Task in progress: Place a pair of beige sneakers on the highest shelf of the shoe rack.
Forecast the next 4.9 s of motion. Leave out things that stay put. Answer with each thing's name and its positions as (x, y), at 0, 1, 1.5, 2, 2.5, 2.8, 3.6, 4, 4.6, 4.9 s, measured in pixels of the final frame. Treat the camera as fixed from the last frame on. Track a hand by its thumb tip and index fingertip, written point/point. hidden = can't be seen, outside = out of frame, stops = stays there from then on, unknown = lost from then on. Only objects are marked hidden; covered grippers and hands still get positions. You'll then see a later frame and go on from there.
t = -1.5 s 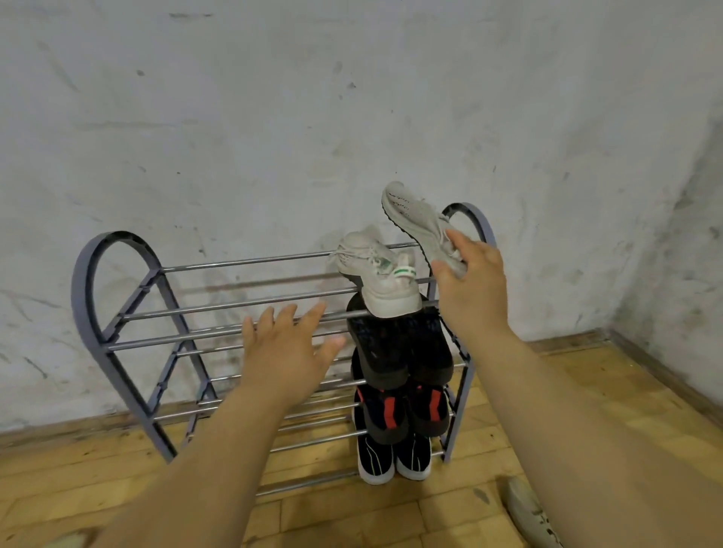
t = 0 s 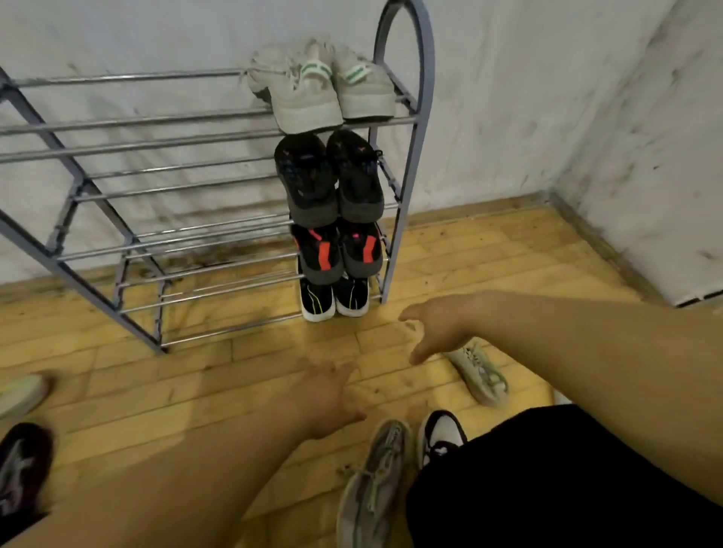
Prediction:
beige sneaker with grey and pink panels: (373, 486) (369, 390) (660, 247) outside outside (645, 527) outside (185, 218) outside outside
beige sneaker with grey and pink panels: hidden hidden hidden outside outside outside outside (270, 8) outside outside
left hand: (368, 411)/(353, 359) (357, 416)/(347, 384) (621, 251)/(604, 168) outside/(707, 529) outside/(659, 476) (587, 521)/(616, 455) (653, 351)/(611, 211) (187, 267)/(184, 166) outside outside
right hand: (404, 358)/(402, 313) (396, 374)/(404, 346) (700, 224)/(695, 173) outside outside outside (699, 428)/outside (373, 190)/(393, 84) outside/(12, 91) outside

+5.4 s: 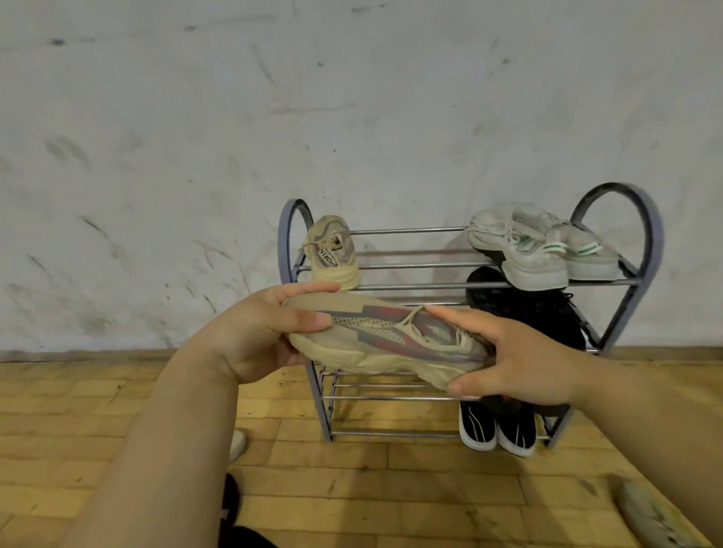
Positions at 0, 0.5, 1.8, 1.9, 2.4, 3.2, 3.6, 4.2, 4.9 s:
beige sneaker with grey and pink panels: (390, 339) (449, 255) (374, 243) (372, 244) (380, 255) (379, 249) stops
beige sneaker with lime accent: (653, 517) (653, 517) (653, 517) (653, 517) (653, 517) (653, 517) (653, 517) (660, 523) (332, 404)
left hand: (334, 329)/(344, 292) (365, 278)/(326, 243) (328, 281)/(278, 241) (324, 283)/(276, 244) (325, 284)/(278, 249) (499, 448)/(488, 379) outside/(712, 415) outside (339, 491)/(340, 366)
right hand: (449, 392)/(423, 309) (462, 267)/(476, 251) (349, 269)/(375, 237) (351, 278)/(368, 245) (347, 301)/(379, 246) (607, 453)/(587, 409) outside outside/(720, 527) (374, 483)/(335, 357)

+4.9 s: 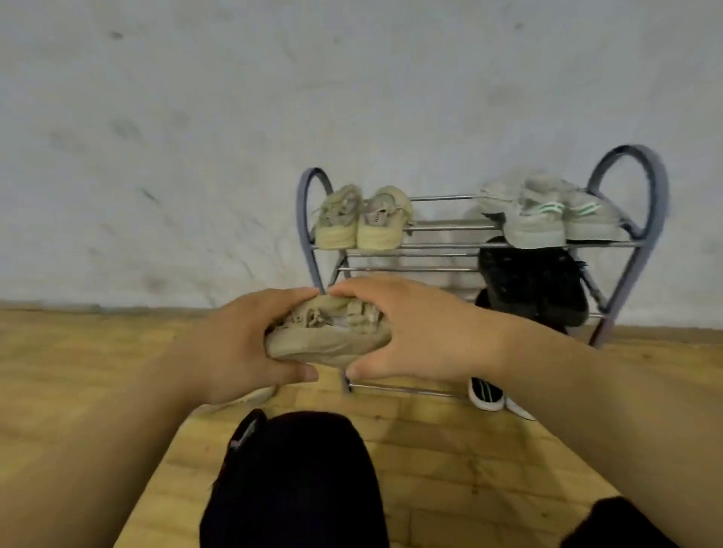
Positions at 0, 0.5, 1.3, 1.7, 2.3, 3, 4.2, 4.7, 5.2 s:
beige sneaker with lime accent: (328, 331) outside (282, 402) (324, 423) (327, 421) (352, 422) (398, 367) (401, 358) (401, 358)
beige sneaker with lime accent: (246, 399) (246, 399) (246, 399) (246, 399) (246, 399) (287, 410) (337, 454) (352, 447) (375, 410)
left hand: (320, 380)/(329, 292) outside/(121, 522) (229, 445)/(214, 428) (224, 433)/(230, 407) (210, 431)/(225, 407) (285, 433)/(292, 400) (338, 483)/(321, 442) (347, 461)/(329, 428) (353, 430)/(351, 397)
right hand: (341, 369)/(321, 280) outside/(114, 528) (289, 409)/(296, 385) (332, 442)/(342, 414) (331, 438)/(346, 416) (351, 437)/(371, 414) (382, 380)/(401, 365) (356, 442)/(372, 422) (378, 420)/(380, 394)

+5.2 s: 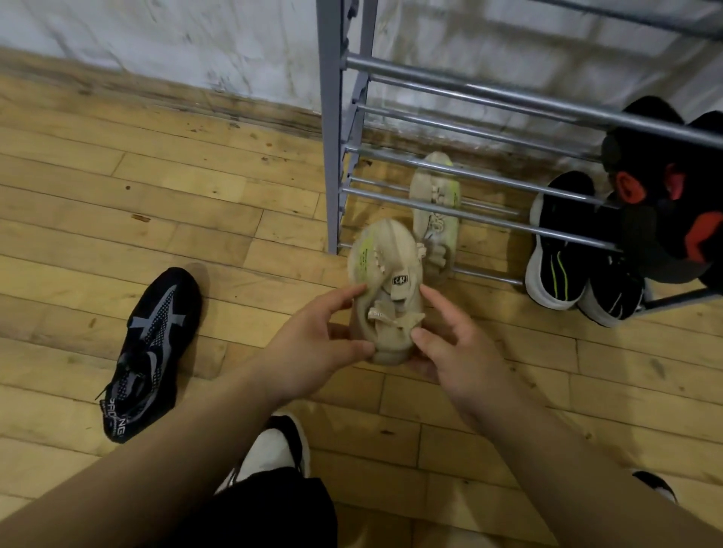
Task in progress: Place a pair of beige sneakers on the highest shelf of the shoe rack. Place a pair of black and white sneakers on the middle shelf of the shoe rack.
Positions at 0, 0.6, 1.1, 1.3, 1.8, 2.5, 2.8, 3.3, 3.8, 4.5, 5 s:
beige sneaker with lime accent: (386, 289) (385, 205) stops
black sneaker with white side pattern: (150, 353) (150, 353) (133, 343) outside hidden hidden hidden hidden hidden hidden hidden
left hand: (370, 347)/(363, 282) (288, 311)/(256, 271) (159, 387)/(116, 339) outside unknown
right hand: (414, 331)/(418, 284) (373, 276)/(383, 250) (228, 337)/(236, 299) outside/(35, 144) unknown

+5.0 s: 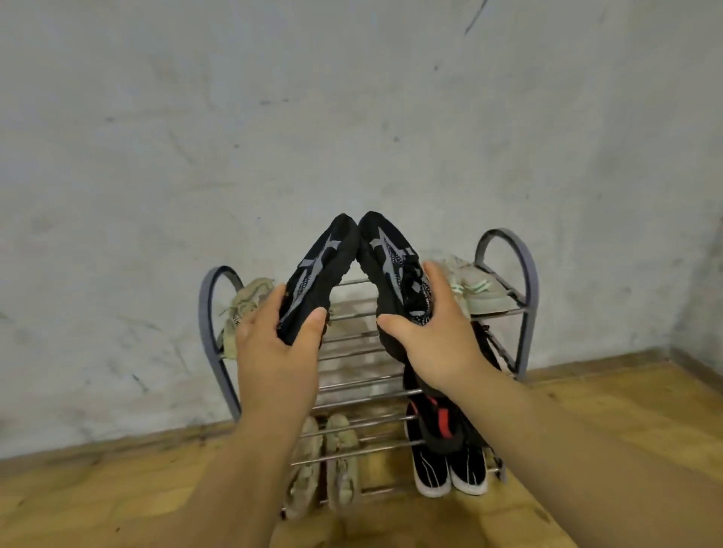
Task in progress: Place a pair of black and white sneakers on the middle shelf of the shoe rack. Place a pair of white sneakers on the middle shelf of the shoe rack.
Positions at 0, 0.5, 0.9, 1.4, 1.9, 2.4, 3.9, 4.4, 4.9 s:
black sneaker with white side pattern: (319, 277) (336, 285) (333, 292) (331, 324) (331, 464) (294, 523) (286, 431) stops
black sneaker with white side pattern: (395, 282) (386, 309) (395, 301) (433, 339) (437, 471) (391, 523) (327, 405) stops
left hand: (317, 306)/(286, 281) (351, 318)/(310, 290) (359, 335)/(318, 291) (342, 410)/(306, 317) (309, 532)/(334, 428) outside/(296, 493) outside outside unknown
right hand: (387, 315)/(421, 256) (377, 336)/(412, 288) (385, 338)/(419, 281) (430, 382)/(444, 301) (447, 502)/(423, 410) outside/(386, 469) (242, 526)/(245, 497) outside outside

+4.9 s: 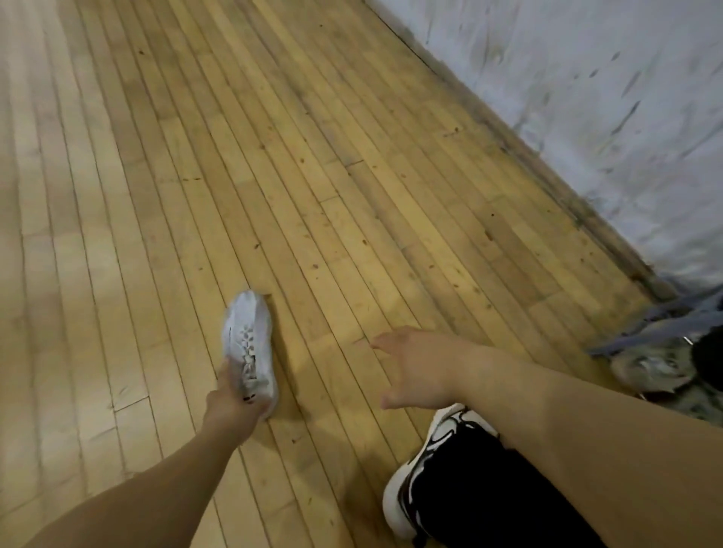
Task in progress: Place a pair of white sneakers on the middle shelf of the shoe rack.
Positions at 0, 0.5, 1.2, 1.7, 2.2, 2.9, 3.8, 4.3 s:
white sneaker with black tongue label: (249, 350) (468, 316) hidden hidden hidden hidden hidden hidden
left hand: (270, 397)/(230, 360) (432, 351)/(415, 287) unknown
right hand: (377, 401)/(369, 335) (515, 284)/(519, 200) unknown

